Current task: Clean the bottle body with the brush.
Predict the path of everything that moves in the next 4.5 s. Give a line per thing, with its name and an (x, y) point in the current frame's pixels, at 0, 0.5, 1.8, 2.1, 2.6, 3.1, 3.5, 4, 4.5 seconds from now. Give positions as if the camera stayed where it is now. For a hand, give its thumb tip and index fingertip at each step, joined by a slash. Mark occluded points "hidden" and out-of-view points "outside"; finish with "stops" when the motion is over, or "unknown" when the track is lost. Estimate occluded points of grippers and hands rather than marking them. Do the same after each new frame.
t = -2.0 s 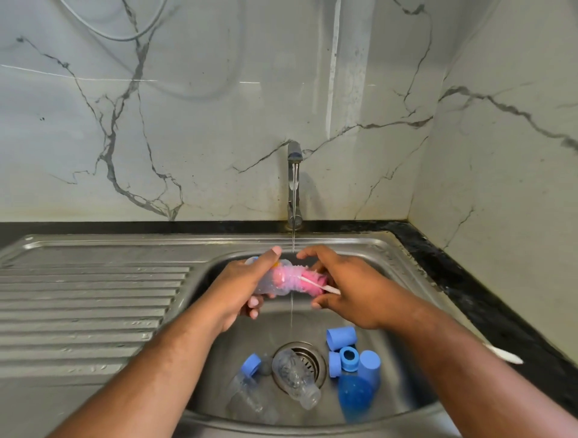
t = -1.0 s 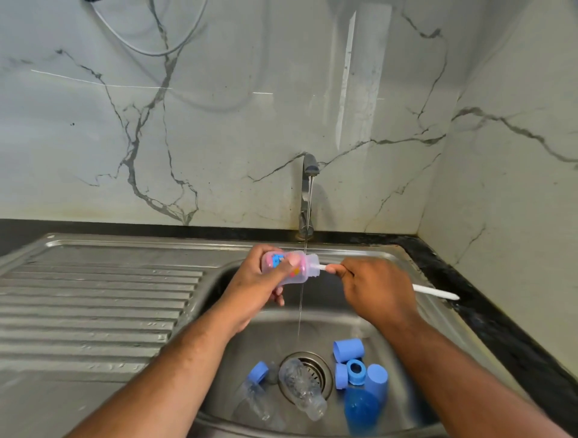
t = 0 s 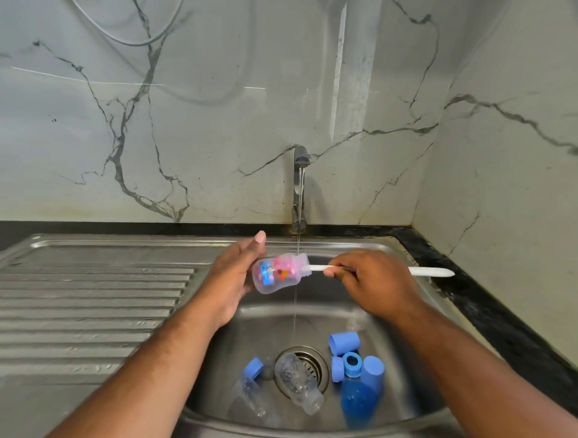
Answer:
bottle brush with pink sponge head and white handle: (320, 268) (322, 261) (317, 261) (323, 262) (317, 259) (310, 262) (312, 262) (316, 263) (317, 259)
small clear baby bottle with colorful print: (279, 273) (283, 257) (272, 260) (269, 272) (261, 268) (259, 270) (267, 265) (275, 273) (275, 264)
left hand: (261, 235)/(269, 245) (281, 240)/(273, 233) (269, 231)/(269, 248) (255, 243)/(267, 262) (244, 245)/(257, 262) (245, 252)/(258, 267) (256, 243)/(265, 261) (271, 247)/(286, 280) (249, 226)/(261, 235)

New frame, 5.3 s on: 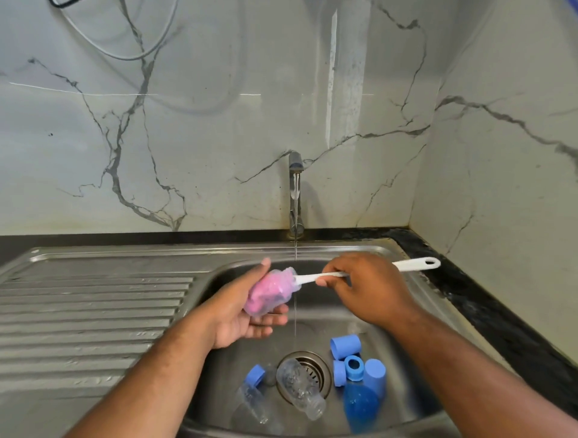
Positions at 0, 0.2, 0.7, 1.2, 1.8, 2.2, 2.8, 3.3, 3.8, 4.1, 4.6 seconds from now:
bottle brush with pink sponge head and white handle: (311, 278) (311, 279) (316, 268) (310, 277) (332, 238) (313, 270) (325, 274) (326, 283) (327, 276) (327, 274) (336, 273)
small clear baby bottle with colorful print: (271, 292) (266, 278) (251, 270) (270, 279) (246, 264) (265, 273) (293, 284) (289, 288) (300, 289) (303, 292) (300, 284)
left hand: (270, 261)/(285, 293) (268, 251)/(265, 270) (242, 243)/(248, 263) (267, 251)/(270, 272) (271, 275)/(255, 247) (278, 293)/(272, 259) (301, 311)/(297, 274) (307, 316)/(301, 278) (316, 318)/(310, 283) (318, 321)/(315, 284) (312, 314)/(311, 276)
right hand: (316, 275)/(322, 277) (322, 276)/(325, 283) (331, 268)/(331, 266) (317, 277)/(320, 277) (353, 254)/(350, 259) (319, 288)/(305, 256) (310, 277)/(296, 248) (309, 293)/(293, 279) (305, 280)/(300, 271) (303, 279)/(301, 272) (317, 279)/(318, 270)

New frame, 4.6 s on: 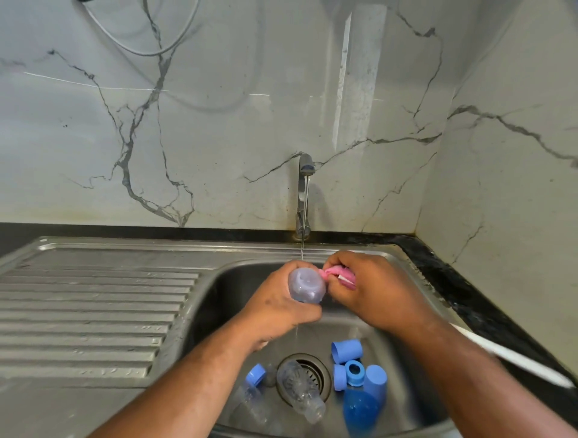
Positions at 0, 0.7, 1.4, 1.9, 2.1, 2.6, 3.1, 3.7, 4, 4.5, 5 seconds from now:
bottle brush with pink sponge head and white handle: (344, 276) (330, 279) (334, 279) (331, 279) (336, 278) (327, 285) (353, 302) (346, 321) stops
small clear baby bottle with colorful print: (307, 285) (304, 289) (303, 289) (305, 292) (308, 294) (300, 294) (291, 290) (303, 277) (300, 272) (292, 253) (293, 255)
left hand: (318, 316)/(318, 278) (318, 320)/(314, 280) (317, 320)/(314, 283) (320, 324)/(317, 285) (323, 325)/(320, 286) (319, 324)/(320, 289) (311, 306)/(301, 274) (318, 284)/(304, 260) (309, 270)/(299, 246) (277, 241)/(292, 252) (302, 259)/(296, 252)
right hand: (324, 281)/(325, 273) (307, 282)/(306, 271) (305, 284)/(312, 275) (307, 282)/(311, 277) (309, 282)/(314, 279) (303, 290)/(308, 284) (333, 317)/(344, 312) (328, 331)/(338, 326) (324, 330)/(330, 325) (321, 331)/(325, 326) (328, 329)/(331, 321)

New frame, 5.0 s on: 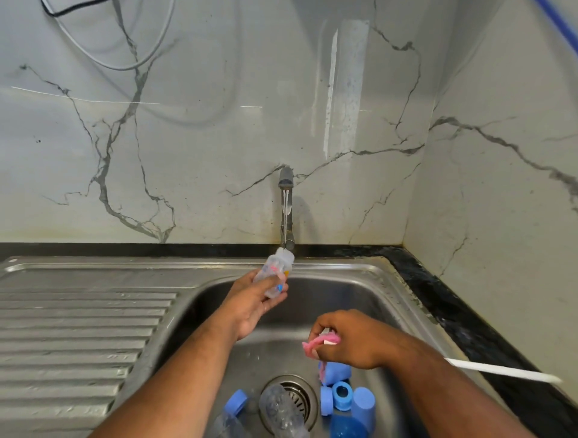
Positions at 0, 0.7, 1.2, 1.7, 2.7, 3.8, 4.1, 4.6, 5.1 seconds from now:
bottle brush with pink sponge head and white handle: (327, 340) (330, 318) (330, 316) (330, 318) (327, 323) (327, 325) stops
small clear baby bottle with colorful print: (275, 272) (282, 298) (280, 297) (283, 292) (280, 285) (277, 286) (285, 294) (281, 297) (285, 303)
left hand: (284, 276)/(279, 269) (296, 305)/(281, 280) (291, 311)/(281, 286) (296, 308)/(280, 286) (271, 270)/(289, 290) (290, 297)/(271, 276) (298, 309)/(280, 286) stops
right hand: (310, 352)/(313, 343) (332, 329)/(315, 301) (334, 329)/(316, 304) (334, 330)/(315, 308) (330, 334)/(313, 311) (333, 338)/(314, 316) (333, 337)/(314, 316) (332, 339)/(313, 318) (331, 339)/(312, 320)

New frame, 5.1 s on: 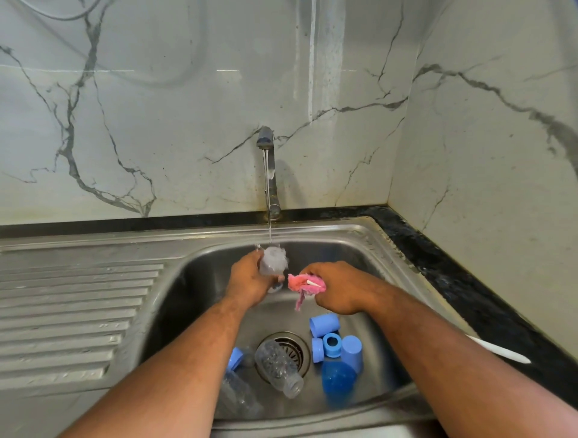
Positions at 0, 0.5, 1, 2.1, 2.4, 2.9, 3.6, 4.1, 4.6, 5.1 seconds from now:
bottle brush with pink sponge head and white handle: (312, 284) (314, 282) (315, 281) (311, 258) (306, 252) (248, 294) outside outside (264, 275) (306, 271)
small clear baby bottle with colorful print: (274, 266) (272, 248) (276, 256) (267, 265) (252, 288) (175, 305) outside outside hidden hidden
left hand: (282, 271)/(267, 248) (285, 263)/(268, 241) (283, 249)/(277, 247) (280, 267)/(264, 247) (271, 284)/(255, 260) (195, 306)/(177, 274) outside outside (197, 260)/(193, 242) (256, 367)/(281, 334)
right hand: (319, 294)/(300, 279) (319, 294)/(301, 277) (322, 293)/(304, 277) (316, 270)/(300, 250) (313, 265)/(295, 240) (265, 309)/(242, 276) outside outside (246, 283)/(248, 266) (296, 279)/(294, 263)

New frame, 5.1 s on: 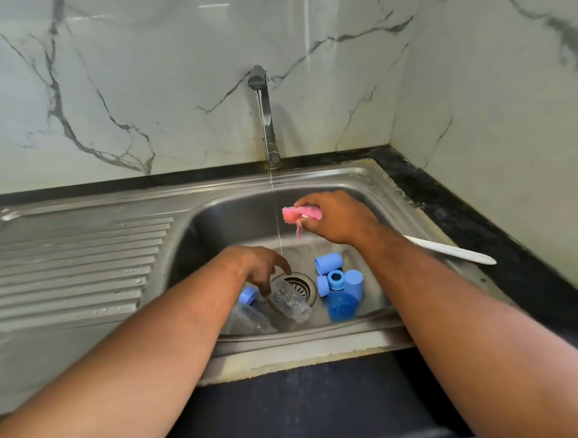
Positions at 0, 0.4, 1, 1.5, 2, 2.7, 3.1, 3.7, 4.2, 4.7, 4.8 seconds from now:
bottle brush with pink sponge head and white handle: (308, 213) (313, 215) (314, 206) (313, 204) (307, 175) (293, 197) (286, 205) (294, 199) (303, 180) (291, 194) (289, 195)
clear plastic baby bottle: (289, 300) (296, 296) (269, 213) (278, 209) (246, 198) (258, 209) (260, 214) (270, 215) (265, 216) (251, 211) (250, 211)
left hand: (268, 299)/(288, 272) (279, 301)/(293, 275) (284, 211)/(260, 181) (292, 209)/(266, 175) (238, 173)/(242, 182) (288, 225)/(273, 199) (291, 229)/(277, 204) (289, 233)/(282, 200) (257, 186)/(286, 201) (240, 180)/(273, 193) (241, 180)/(272, 192)
right hand: (298, 221)/(296, 207) (303, 222)/(302, 209) (304, 210)/(305, 196) (303, 207)/(304, 191) (301, 175)/(295, 154) (277, 198)/(268, 178) (270, 209)/(258, 194) (278, 200)/(266, 185) (284, 179)/(279, 155) (273, 194)/(266, 161) (272, 194)/(265, 163)

